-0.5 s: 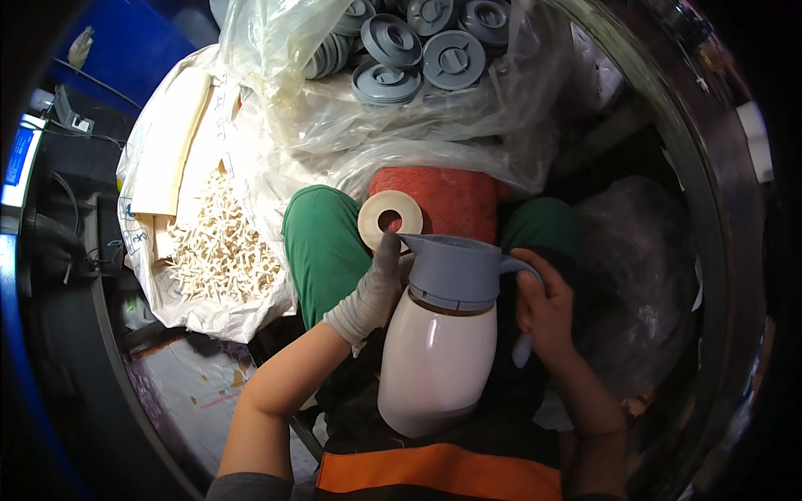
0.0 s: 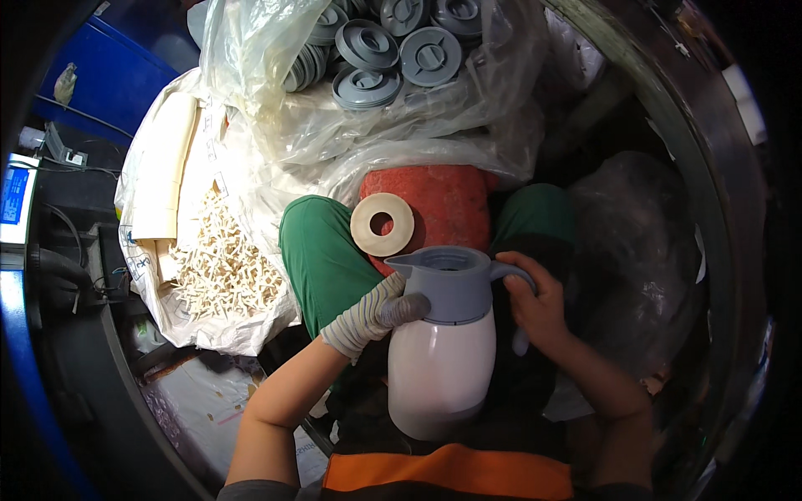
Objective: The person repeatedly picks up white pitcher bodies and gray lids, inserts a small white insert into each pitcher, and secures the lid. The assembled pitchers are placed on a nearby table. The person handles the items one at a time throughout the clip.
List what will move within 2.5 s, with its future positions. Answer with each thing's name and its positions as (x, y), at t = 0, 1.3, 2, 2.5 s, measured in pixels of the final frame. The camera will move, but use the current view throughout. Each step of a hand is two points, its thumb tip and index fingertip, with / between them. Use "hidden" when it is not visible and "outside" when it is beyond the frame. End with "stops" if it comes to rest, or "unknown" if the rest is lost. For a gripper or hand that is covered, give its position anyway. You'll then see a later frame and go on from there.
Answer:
white pitcher with gray top and handle: (442, 336) (446, 211) (502, 218) (444, 204)
round beige ring-shaped block: (382, 224) (451, 116) (534, 23) (374, 98)
left hand: (426, 306)/(451, 265) (462, 157)/(458, 47) (525, 127)/outside (412, 127)/(384, 66)
right hand: (506, 275)/(495, 260) (489, 208)/(498, 166) (494, 233)/(507, 205) (507, 213)/(508, 208)

